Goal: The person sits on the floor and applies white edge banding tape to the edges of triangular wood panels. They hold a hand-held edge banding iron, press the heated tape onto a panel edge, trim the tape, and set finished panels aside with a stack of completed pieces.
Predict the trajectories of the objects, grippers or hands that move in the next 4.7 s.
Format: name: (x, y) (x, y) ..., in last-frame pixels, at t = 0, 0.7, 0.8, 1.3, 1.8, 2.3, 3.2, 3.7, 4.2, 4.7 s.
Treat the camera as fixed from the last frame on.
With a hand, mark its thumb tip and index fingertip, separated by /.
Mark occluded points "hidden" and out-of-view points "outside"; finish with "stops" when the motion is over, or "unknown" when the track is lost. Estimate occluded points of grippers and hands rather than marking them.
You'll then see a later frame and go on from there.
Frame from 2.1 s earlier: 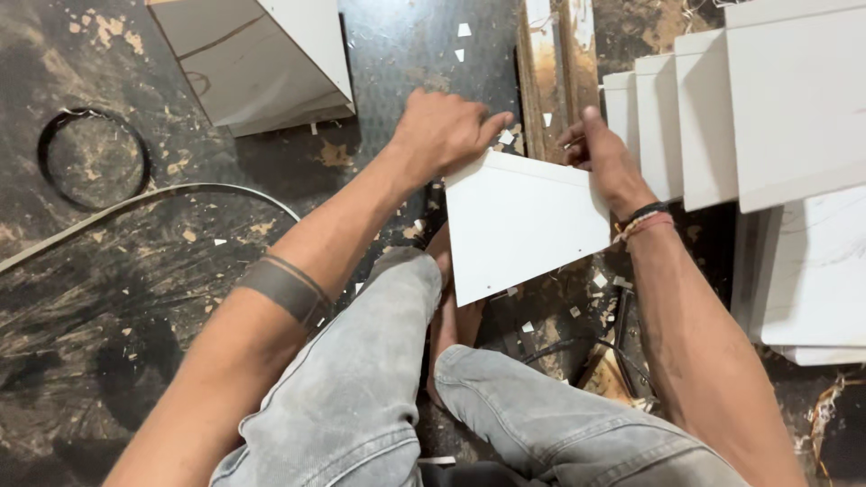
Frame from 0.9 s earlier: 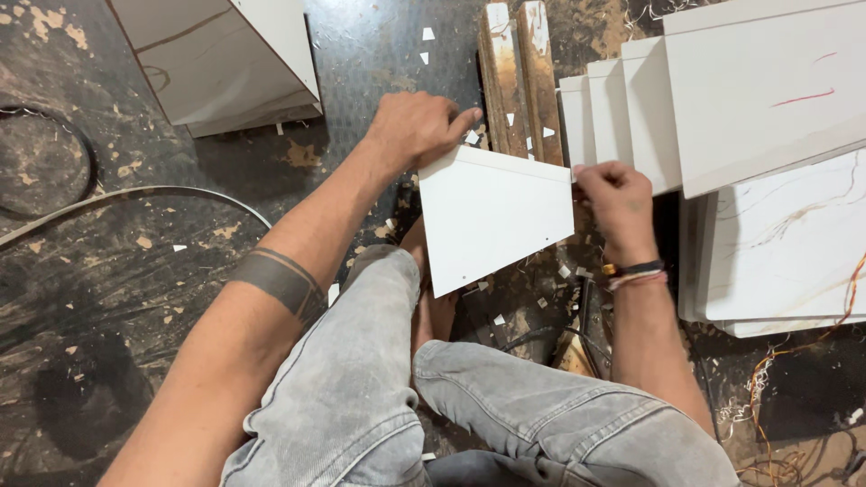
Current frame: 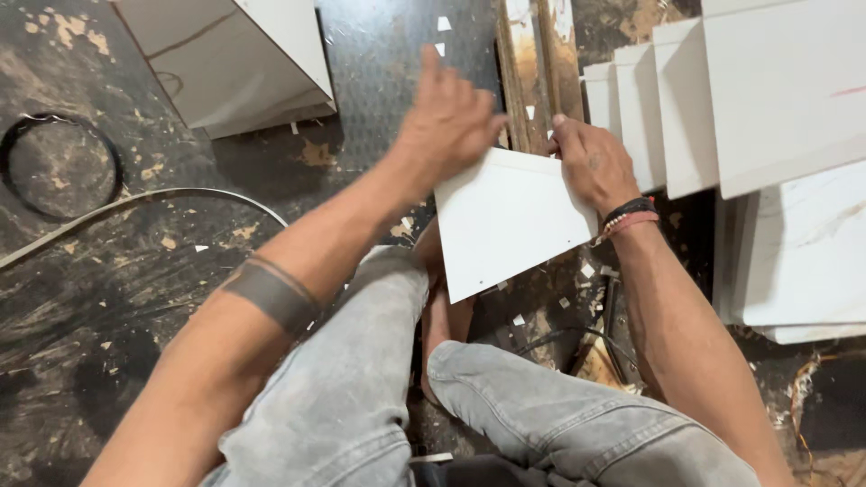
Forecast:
white trapezoid wood panel piece: (511, 216) (511, 207) (508, 204) (508, 209) (508, 209) (499, 202) (496, 196) stops
long white edge banding tape: (138, 196) (138, 196) (138, 196) (222, 257) (311, 348) (320, 285) (356, 240) (344, 254) (317, 251) (312, 244)
metal iron with black handle: (620, 322) (620, 322) (620, 322) (620, 322) (620, 322) (620, 322) (620, 322) (620, 322) (636, 331) (655, 305)
left hand: (508, 118)/(467, 114) (339, 141)/(328, 126) (296, 199)/(308, 175) (294, 207)/(280, 201) (498, 297)/(513, 275) (464, 300)/(470, 274) (526, 266)/(540, 244) (531, 263)/(541, 247) stops
right hand: (565, 119)/(558, 152) (570, 118)/(564, 128) (569, 118)/(564, 138) (621, 206)/(615, 206) (617, 265)/(567, 238) (591, 232)/(609, 213) (585, 226)/(598, 210) (647, 259)/(660, 244) (652, 307)/(660, 304) (668, 223)/(675, 234)

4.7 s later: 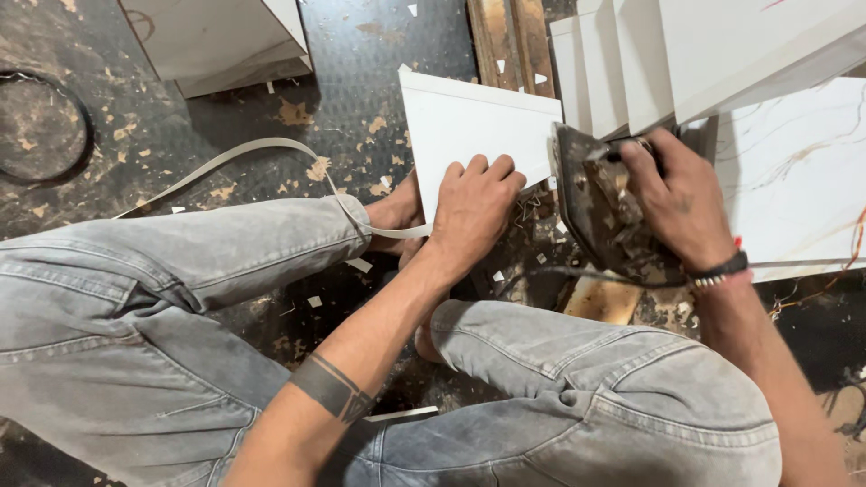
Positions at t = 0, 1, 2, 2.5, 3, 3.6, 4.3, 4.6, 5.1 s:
white trapezoid wood panel piece: (474, 135) (471, 136) (472, 127) (481, 127) (483, 122) (484, 119) (484, 122) (484, 122) (478, 128)
long white edge banding tape: (291, 143) (294, 149) (281, 152) (265, 154) (259, 152) (281, 187) (309, 180) (372, 173) (372, 173)
metal iron with black handle: (616, 203) (569, 183) (520, 201) (479, 207) (461, 216) (453, 219) (470, 218) (472, 218) (511, 200)
left hand: (503, 194)/(512, 187) (480, 214)/(485, 200) (461, 223)/(456, 220) (450, 235)/(440, 218) (441, 228)/(437, 224) (447, 227)/(441, 224) (372, 226)/(370, 205) (433, 246)/(420, 216) (451, 231)/(442, 225)
right hand: (628, 144)/(636, 161) (555, 137)/(587, 142) (510, 153)/(544, 143) (483, 160)/(519, 147) (476, 158)/(514, 155) (472, 159)/(510, 159) (477, 162)/(518, 158) (474, 163)/(517, 155) (519, 141)/(552, 133)

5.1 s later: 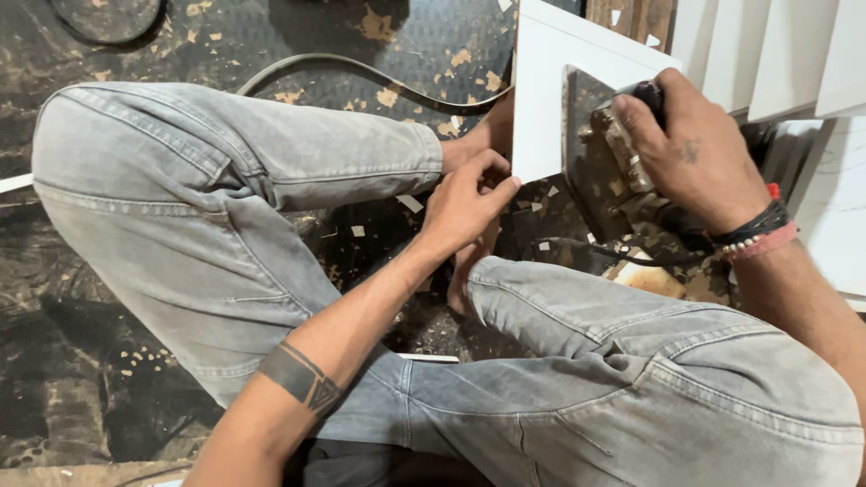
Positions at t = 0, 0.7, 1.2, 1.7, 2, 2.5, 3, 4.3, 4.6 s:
white trapezoid wood panel piece: (582, 78) (627, 82) (632, 73) (624, 76) (611, 77) (609, 77) (623, 77) (591, 79) (590, 78)
metal iron with black handle: (616, 156) (756, 226) (672, 279) (679, 269) stops
left hand: (517, 184)/(506, 176) (534, 182)/(516, 139) (550, 185)/(550, 161) (546, 183)/(544, 163) (544, 187)/(542, 162) (543, 187)/(541, 163) (547, 190)/(519, 124) (537, 174)/(525, 161) (540, 177)/(529, 162)
right hand: (621, 100)/(652, 101) (764, 187)/(760, 209) (668, 278)/(679, 281) (691, 132)/(709, 115) (676, 142)/(690, 114) (685, 135)/(692, 116) (709, 67)/(711, 56) (609, 68)/outside (619, 53)/outside

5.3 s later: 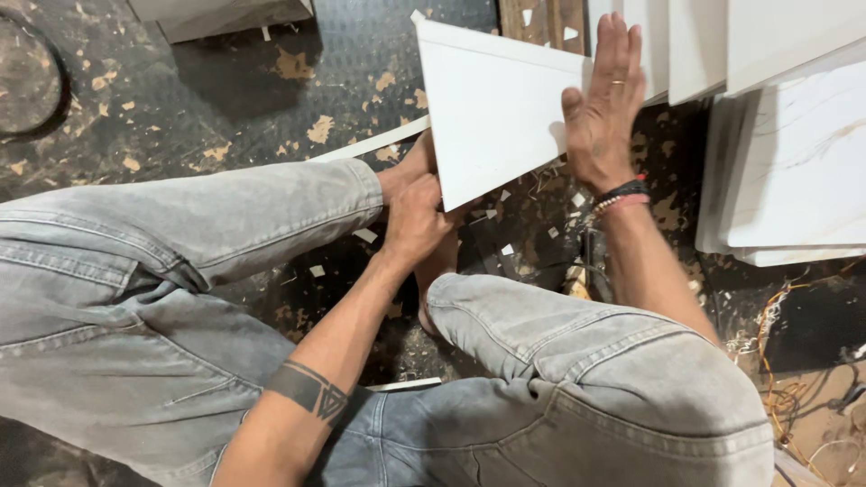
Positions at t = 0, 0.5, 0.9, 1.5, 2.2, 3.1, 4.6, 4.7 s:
long white edge banding tape: (363, 146) (363, 146) (363, 146) (363, 146) (363, 146) (363, 146) (363, 146) (330, 151)
left hand: (474, 196)/(470, 170) (475, 194)/(461, 181) (476, 196)/(458, 184) (477, 192)/(460, 185) (468, 205)/(465, 187) (469, 196)/(463, 184) (389, 141)/(391, 109) (405, 122)/(405, 103)
right hand: (571, 86)/(611, 22) (608, 118)/(592, 118) (602, 122)/(602, 120) (609, 123)/(618, 128) (413, 221)/(392, 156) (599, 125)/(594, 112) (600, 71)/(590, 64) (601, 68)/(592, 60)

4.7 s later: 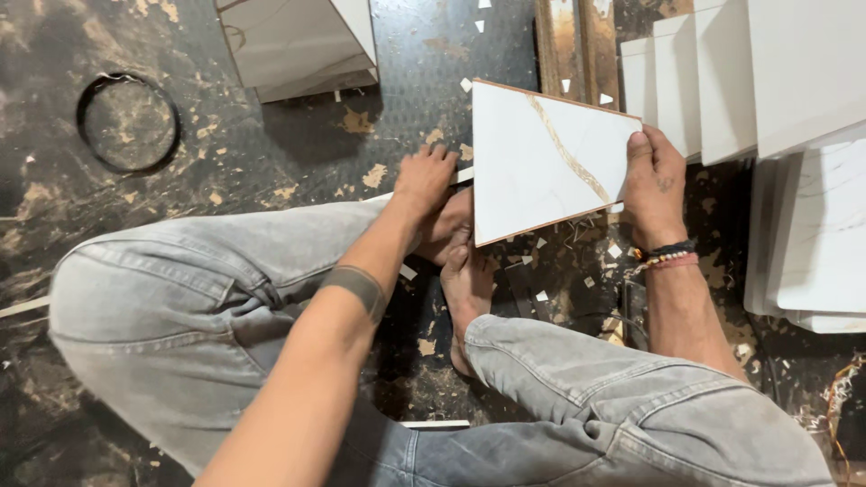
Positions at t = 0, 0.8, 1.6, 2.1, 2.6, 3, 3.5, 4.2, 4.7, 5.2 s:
white trapezoid wood panel piece: (547, 158) (526, 188) (542, 187) (542, 187) (542, 187) (542, 187) (533, 196) stops
long white edge banding tape: (382, 198) (394, 46) (396, 210) (353, 189) (301, 255) (348, 62) (346, 100) (375, 89) stops
left hand: (450, 174)/(452, 158) (371, 61)/(374, 41) (505, 205)/(508, 188) (349, 260)/(342, 195) (465, 216)/(468, 190) (361, 85)/(363, 64) (554, 146)/(566, 121) (565, 143)/(567, 128) (567, 141)/(578, 124) (565, 148)/(586, 129)
right hand: (636, 134)/(628, 126) (624, 150)/(602, 156) (618, 207)/(620, 192) (723, 155)/(730, 146) (657, 175)/(663, 160) (657, 164)/(671, 154) (612, 145)/(628, 137) (624, 136)/(620, 134) (616, 139)/(615, 132) (619, 141)/(618, 132)

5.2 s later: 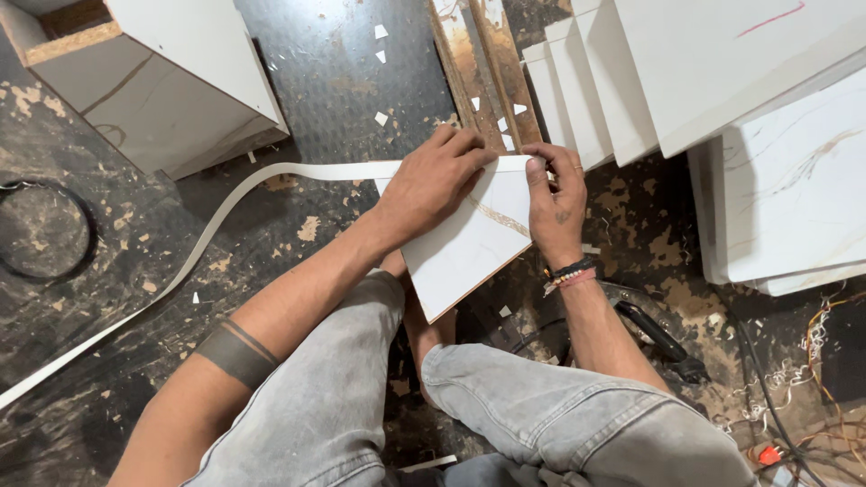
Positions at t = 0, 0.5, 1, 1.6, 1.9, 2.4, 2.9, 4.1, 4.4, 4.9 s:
white trapezoid wood panel piece: (460, 233) (469, 231) (468, 231) (460, 232) (461, 232) (463, 225) (451, 223) (448, 225) stops
long white edge banding tape: (248, 183) (252, 182) (220, 197) (213, 199) (213, 200) (207, 210) (189, 227) (175, 241) (168, 249) (159, 250)
metal iron with black handle: (643, 331) (643, 331) (609, 329) (493, 233) (476, 208) (451, 202) (399, 196) (350, 208) (329, 207) (331, 205)
left hand: (477, 179)/(493, 156) (478, 178)/(492, 159) (478, 172)/(488, 158) (481, 169)/(486, 159) (484, 167)/(484, 156) (450, 167)/(452, 156) (403, 167)/(406, 155) (397, 164)/(399, 157) (381, 171)/(378, 156) (369, 173)/(366, 159)
right hand: (530, 160)/(529, 149) (621, 279)/(631, 258) (630, 299)/(638, 283) (573, 159)/(591, 160) (562, 147)/(588, 153) (536, 129)/(563, 133) (487, 118)/(513, 126) (463, 118)/(483, 123) (437, 113)/(456, 115) (443, 115)/(459, 114)

